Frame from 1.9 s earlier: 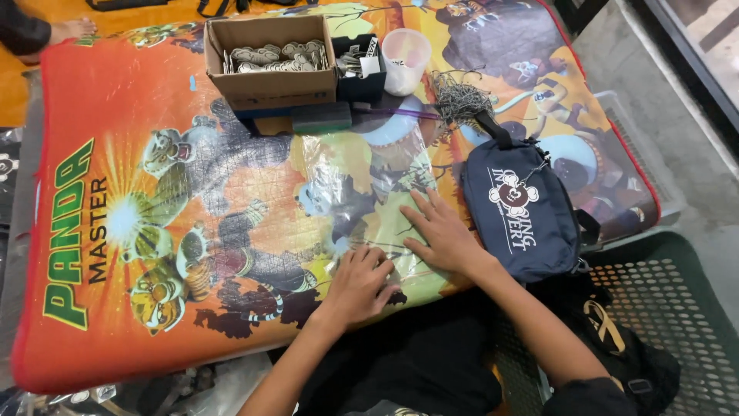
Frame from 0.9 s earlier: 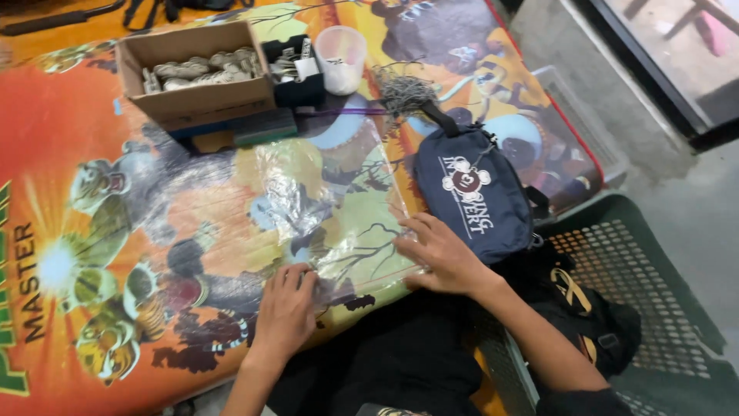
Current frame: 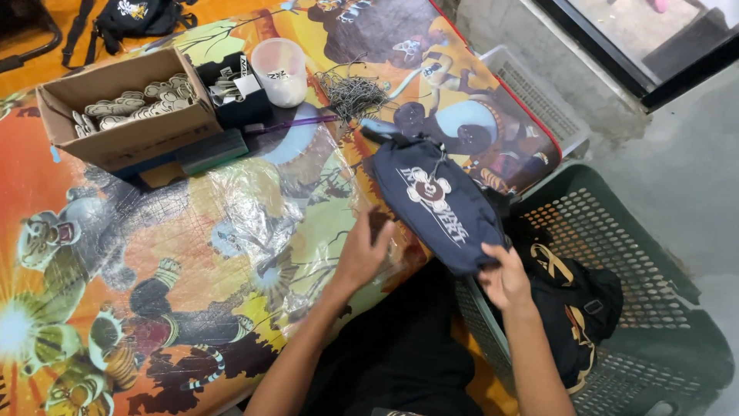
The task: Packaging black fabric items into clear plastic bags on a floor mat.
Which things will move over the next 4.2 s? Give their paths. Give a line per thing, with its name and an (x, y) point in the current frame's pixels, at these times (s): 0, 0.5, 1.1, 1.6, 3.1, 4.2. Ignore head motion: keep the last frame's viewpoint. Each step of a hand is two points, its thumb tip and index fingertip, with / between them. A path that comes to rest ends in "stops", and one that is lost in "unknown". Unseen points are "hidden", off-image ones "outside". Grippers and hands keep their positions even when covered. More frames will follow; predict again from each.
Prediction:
navy fabric pouch with white print: (439, 202) (411, 307) (415, 354) (434, 359) (412, 341) (359, 269)
clear plastic zip bag: (289, 225) (289, 225) (289, 225) (289, 225) (296, 222) (262, 214)
left hand: (395, 226)/(385, 211) (348, 245)/(353, 242) (359, 327)/(362, 281) (360, 349)/(377, 333) (309, 275)/(314, 274) (330, 274)/(324, 247)
right hand: (481, 245)/(489, 240) (472, 338)/(470, 304) (470, 370)/(464, 338) (507, 375)/(486, 354) (488, 408)/(451, 392) (393, 293)/(403, 256)

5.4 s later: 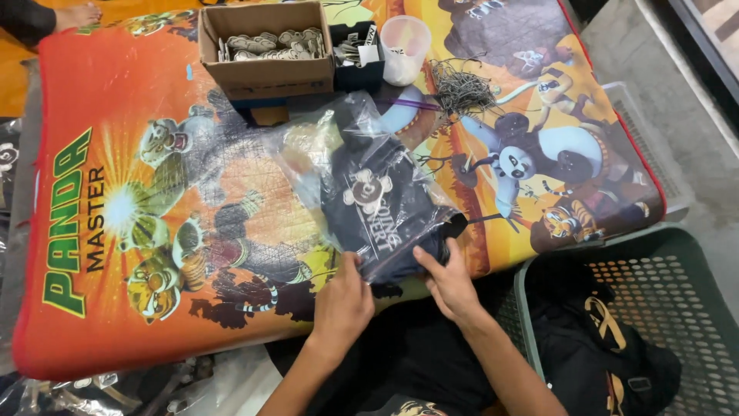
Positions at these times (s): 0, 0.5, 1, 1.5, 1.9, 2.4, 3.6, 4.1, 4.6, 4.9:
navy fabric pouch with white print: (383, 202) (352, 179) (379, 196) (380, 186) (380, 183) (376, 176) stops
clear plastic zip bag: (367, 185) (344, 186) (366, 198) (366, 190) (368, 187) (362, 182) (360, 172) (362, 179) stops
small black and white logo sticker: hidden hidden hidden hidden hidden hidden (363, 54) (377, 40) (425, 274) (390, 228)
left hand: (360, 280)/(358, 266) (328, 281)/(328, 272) (322, 293)/(327, 282) (336, 279)/(327, 268) (341, 270)/(339, 260) (337, 279)/(340, 265) (363, 195)/(364, 178) (362, 194)/(365, 178) (379, 273)/(384, 243) (379, 250)/(382, 244)
right hand: (418, 251)/(427, 237) (378, 235)/(384, 239) (399, 254)/(402, 253) (409, 261)/(424, 249) (426, 261)/(452, 238) (416, 242)/(415, 219) (370, 58)/(368, 53) (384, 41)/(386, 46) (438, 283)/(427, 269) (383, 276)/(387, 233)

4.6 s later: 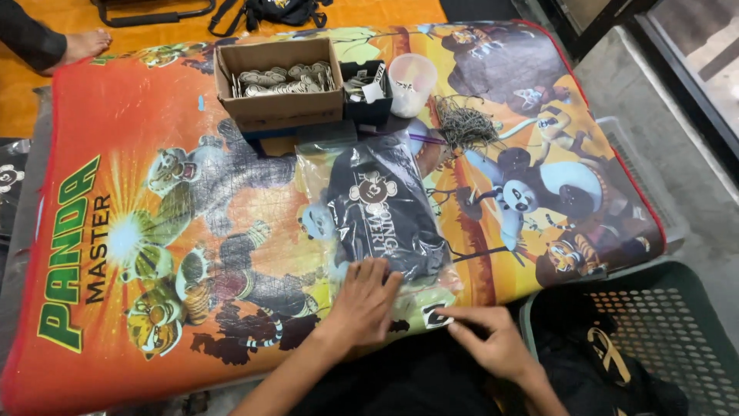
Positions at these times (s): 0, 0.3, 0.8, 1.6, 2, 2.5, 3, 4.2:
small black and white logo sticker: (435, 315) (400, 267) (406, 242) (412, 232) (411, 236) stops
left hand: (387, 311)/(393, 281) (390, 290)/(393, 285) (371, 305)/(372, 279) (374, 280)/(375, 272) (367, 270)/(368, 267) (367, 269)/(367, 266) (367, 270)/(366, 266) (362, 265)/(361, 261)
right hand: (449, 325)/(437, 310) (393, 316)/(397, 271) (400, 330)/(413, 289) (461, 285)/(461, 285) (455, 285)/(458, 283) (451, 288)/(450, 286) (444, 290)/(444, 288) (429, 288)/(432, 287)

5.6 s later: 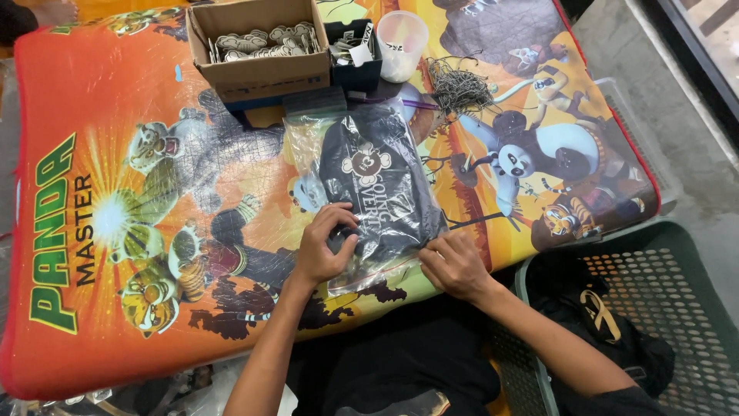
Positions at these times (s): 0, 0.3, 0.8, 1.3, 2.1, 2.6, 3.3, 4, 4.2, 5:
small black and white logo sticker: (400, 206) (398, 207) (398, 207) (398, 208) (392, 214) stops
right hand: (421, 257)/(425, 255) (420, 257)/(421, 257) (413, 260)/(415, 255) (413, 258)/(416, 255) (402, 260)/(405, 258) (400, 262)/(403, 259) (402, 257)/(407, 257) (403, 260)/(405, 256) (403, 260)/(405, 256) (398, 263)/(400, 259)

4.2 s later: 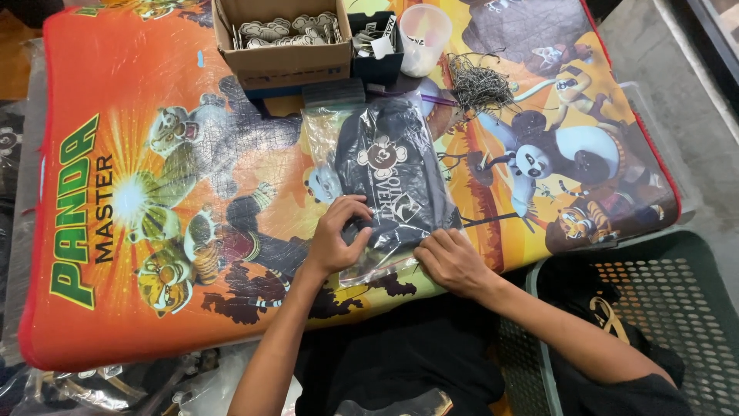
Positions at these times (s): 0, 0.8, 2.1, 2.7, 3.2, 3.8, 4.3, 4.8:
right hand: (417, 255)/(418, 251) (411, 258)/(413, 254) (408, 257)/(412, 254) (402, 258)/(408, 257) (397, 260)/(405, 260) (393, 263)/(398, 261) (388, 267)/(392, 264) (383, 269)/(388, 266)

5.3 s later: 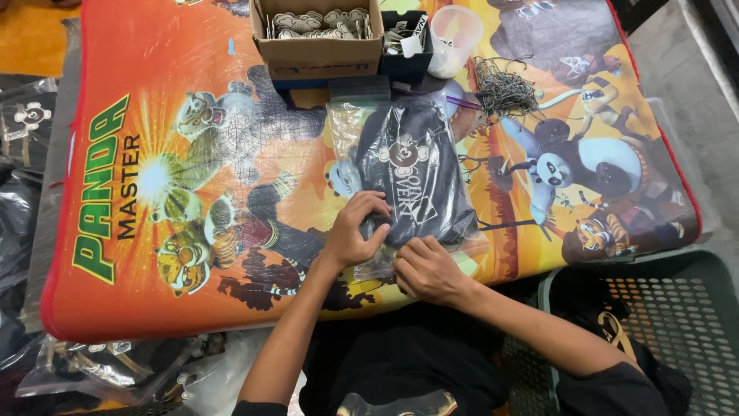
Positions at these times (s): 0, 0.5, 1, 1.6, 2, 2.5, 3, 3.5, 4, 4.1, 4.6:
navy fabric pouch with white print: (411, 174) (411, 174) (411, 174) (412, 174) (409, 175) (381, 216) (446, 201) (418, 202) (414, 193) (425, 215) (418, 205)
clear plastic zip bag: (403, 183) (403, 182) (403, 182) (404, 182) (398, 180) (372, 216) (439, 197) (412, 208) (410, 214) stops
left hand: (389, 224)/(387, 219) (390, 224)/(387, 219) (389, 224)/(387, 220) (390, 227)/(388, 221) (387, 237)/(383, 229) (400, 277)/(405, 237) (432, 265)/(450, 218) (433, 256)/(422, 243) (464, 228)/(474, 194) (451, 216)/(456, 176) (421, 215)/(432, 173)
right hand: (394, 267)/(400, 264) (387, 269)/(393, 264) (381, 270)/(386, 265) (375, 272)/(384, 268) (450, 212)/(472, 201) (424, 174)/(444, 156) (486, 189)/(512, 170) (435, 261)/(424, 225) (424, 243)/(436, 191) (419, 246)/(443, 185) (392, 255)/(429, 189)

